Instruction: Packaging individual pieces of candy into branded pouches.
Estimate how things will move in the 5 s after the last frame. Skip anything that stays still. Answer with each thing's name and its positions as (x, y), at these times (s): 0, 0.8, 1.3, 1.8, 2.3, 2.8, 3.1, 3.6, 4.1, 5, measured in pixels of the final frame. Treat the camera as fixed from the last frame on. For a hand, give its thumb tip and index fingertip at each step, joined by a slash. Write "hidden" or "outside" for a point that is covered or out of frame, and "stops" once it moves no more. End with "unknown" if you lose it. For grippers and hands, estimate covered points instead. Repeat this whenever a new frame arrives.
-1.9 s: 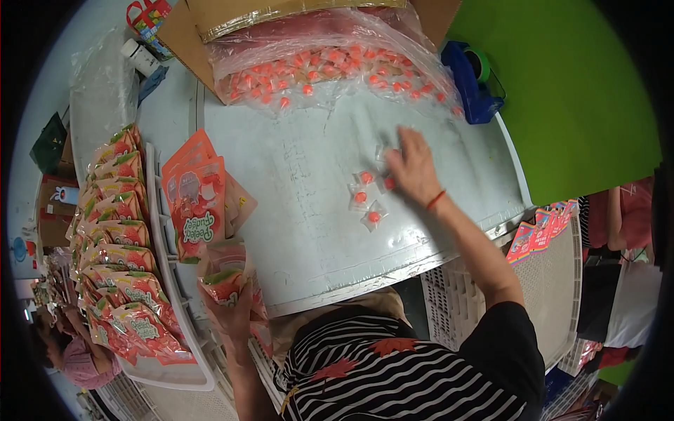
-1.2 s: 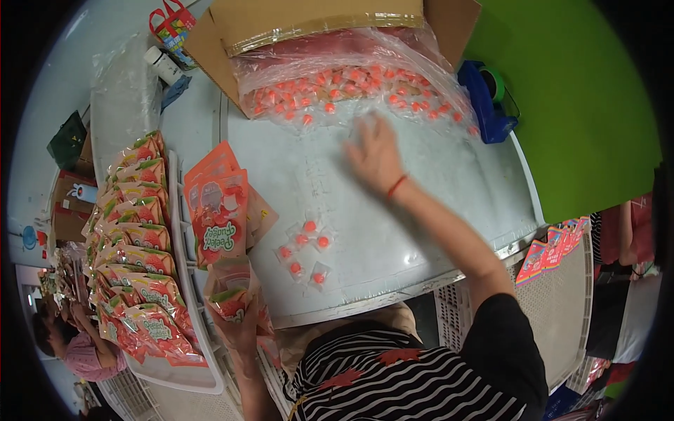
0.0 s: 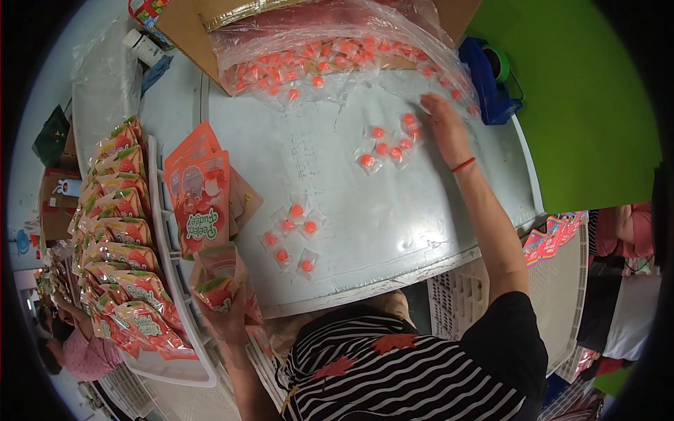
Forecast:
bunch of wrapped red candies: (390, 145) (390, 145) (390, 145) (333, 191) (313, 197) stops
bunch of wrapped red candies: hidden hidden hidden hidden (444, 79) (419, 106) (416, 112) (406, 121) (398, 124) (398, 144)
right hand: (434, 108)/(426, 101) (414, 138)/(411, 129) (434, 140)/(434, 124) (310, 197)/(313, 170) (437, 76)/(444, 71) (424, 120)/(424, 101) (438, 137)/(441, 113) (444, 127)/(433, 109) (419, 111)/(415, 98) (436, 137)/(433, 118)

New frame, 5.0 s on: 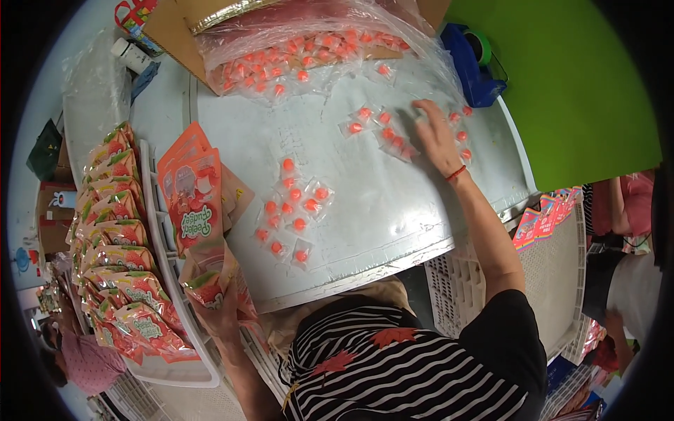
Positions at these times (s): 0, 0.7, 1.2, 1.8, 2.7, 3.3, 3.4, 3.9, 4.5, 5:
pink Peeled Fudge pouch: (210, 278) (246, 256) (259, 245) (258, 230) (237, 223) (221, 269) (235, 260) (256, 241) (248, 230) (235, 238)
bunch of wrapped red candies: (281, 232) (281, 232) (294, 204) (272, 218) hidden hidden hidden hidden hidden hidden
bunch of wrapped red candies: (301, 188) (301, 188) (300, 179) (292, 191) (273, 219) (279, 208) (284, 202) (267, 212) (241, 200) hidden
bunch of wrapped red candies: (382, 131) (331, 147) (324, 161) hidden hidden hidden hidden hidden hidden hidden
left hand: (231, 284)/(197, 270) (265, 264)/(219, 240) (275, 258)/(227, 229) (285, 239)/(244, 201) (262, 228)/(206, 200) (246, 271)/(184, 257) (255, 265)/(194, 248) (277, 247)/(241, 213) (275, 230)/(219, 203) (263, 233)/(202, 210)
right hand: (420, 120)/(416, 103) (314, 156)/(314, 126) (315, 187)/(312, 163) (284, 207)/(287, 197) (255, 190)/(257, 166) (282, 228)/(280, 207) (285, 220)/(285, 209) (277, 210)/(272, 204) (240, 180)/(245, 177) (216, 233)/(204, 202)

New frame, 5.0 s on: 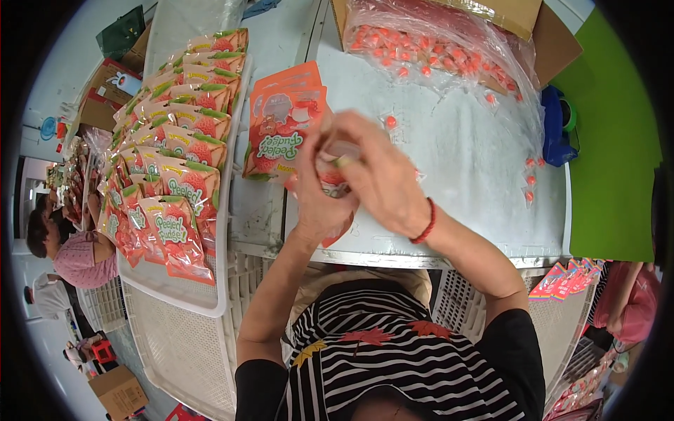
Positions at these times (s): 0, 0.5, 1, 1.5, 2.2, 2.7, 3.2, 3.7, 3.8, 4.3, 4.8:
pink Peeled Fudge pouch: (333, 174) (245, 189) (261, 189) (266, 181) (336, 166) (338, 180) (330, 165) (354, 206) (346, 202) (342, 203) (345, 216)
bunch of wrapped red candies: hidden (361, 149) (383, 162) (387, 186) (397, 160) (332, 124) hidden hidden hidden hidden hidden
left hand: (359, 182)/(316, 134) (266, 197)/(230, 185) (289, 205)/(239, 183) (296, 197)/(243, 170) (355, 183)/(307, 137) (376, 187)/(329, 134) (372, 176)/(311, 127) (320, 157)/(338, 159) (322, 164)/(341, 162) (312, 173)/(325, 163) (312, 183)/(316, 166)
right hand: (351, 153)/(345, 122) (362, 152)/(371, 132) (372, 175)/(371, 155) (350, 193)/(365, 163) (384, 158)/(398, 159) (322, 129)/(332, 121) (336, 131)/(348, 120) (370, 209)/(374, 180) (375, 218)/(380, 186) (371, 202)/(377, 181) (380, 192)/(395, 172)

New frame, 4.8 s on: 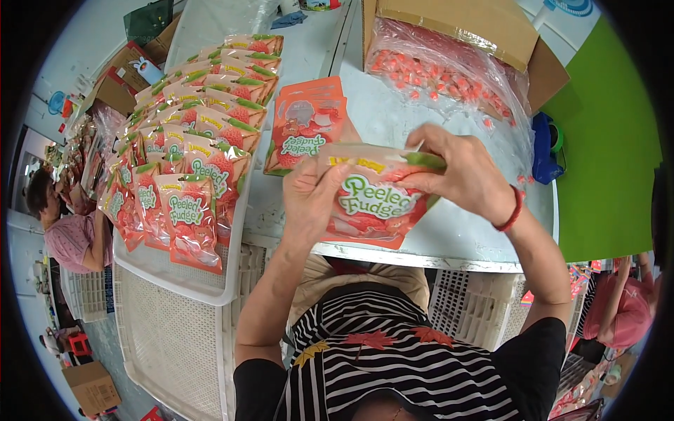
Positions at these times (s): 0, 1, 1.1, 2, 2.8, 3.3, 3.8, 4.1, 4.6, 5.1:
pink Peeled Fudge pouch: (375, 198) (381, 212) (380, 213) (337, 205) (118, 232) (117, 224) (120, 211) (127, 194) (119, 206) (127, 219)
left hand: (350, 166)/(354, 154) (366, 180)/(370, 178) (363, 179)/(367, 177) (295, 176)/(288, 195) (159, 232)/(120, 243) (132, 231)/(121, 238) (137, 215)/(124, 230) (140, 196)/(128, 219) (137, 203)/(117, 222) (291, 176)/(297, 158)
right hand: (406, 179)/(417, 164) (384, 196)/(403, 187) (384, 196)/(403, 187) (383, 209)/(391, 198) (130, 252)/(139, 240) (115, 184)/(119, 176) (125, 175)/(124, 170) (126, 165)/(120, 159) (195, 258)/(182, 252) (337, 274)/(326, 266)

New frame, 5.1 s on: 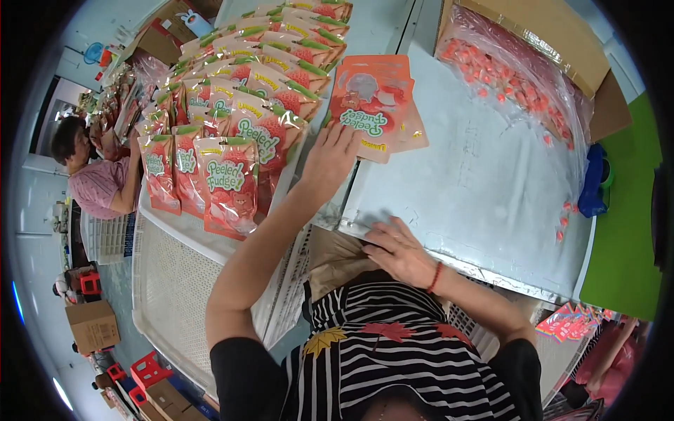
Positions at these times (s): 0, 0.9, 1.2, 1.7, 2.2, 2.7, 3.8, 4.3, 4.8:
pink Peeled Fudge pouch: (369, 114) (377, 110) (382, 117) (403, 127) (421, 172) (422, 195) (397, 171) (396, 173) (407, 170)
bunch of wrapped red candies: hidden hidden hidden hidden hidden hidden (479, 68) (513, 122) (513, 122)
left hand: (347, 150)/(357, 133) (385, 156)/(378, 147) (399, 155)/(397, 141) (437, 166)/(446, 151) (443, 232)/(476, 162) (429, 240)/(463, 181) (419, 227)/(422, 161) (418, 215)/(414, 146) (428, 199)/(412, 138)
right hand: (375, 260)/(365, 250) (409, 158)/(405, 149) (409, 159)/(407, 161) (447, 143)/(431, 136) (469, 166)/(449, 154) (455, 206)/(434, 197) (453, 70)/(462, 54) (477, 152)/(483, 137) (437, 173)/(447, 187)

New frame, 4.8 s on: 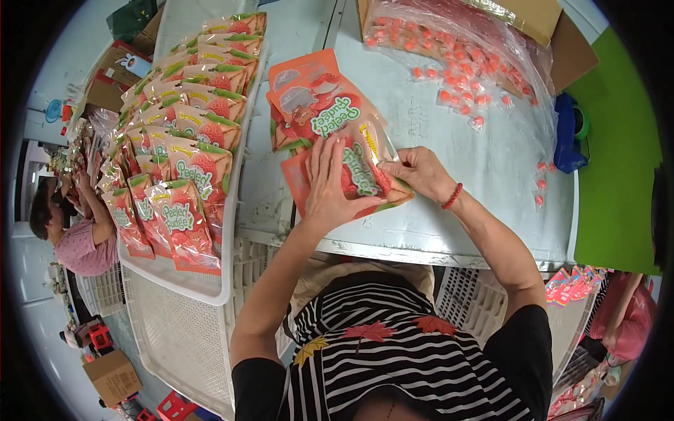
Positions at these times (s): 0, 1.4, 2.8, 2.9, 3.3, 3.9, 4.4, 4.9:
pink Peeled Fudge pouch: (348, 172) (393, 202) (446, 217) (444, 215) (393, 206) (352, 192) (336, 203) (313, 204)
bunch of wrapped red candies: (458, 91) (458, 91) (458, 91) (458, 91) (458, 91) (458, 91) (461, 82) (462, 134)
left hand: (377, 196)/(342, 139) (433, 198)/(427, 189) (306, 144)/(302, 128) (323, 165)/(319, 123) (413, 257)/(427, 170) (379, 212)/(371, 155) (349, 232)/(307, 176) (333, 227)/(280, 178)
right hand: (381, 167)/(397, 178) (446, 200)/(443, 190) (456, 209)/(446, 197) (453, 208)/(442, 194) (410, 169)/(392, 163) (436, 163)/(423, 162) (427, 90)/(445, 70) (452, 155)/(470, 121)

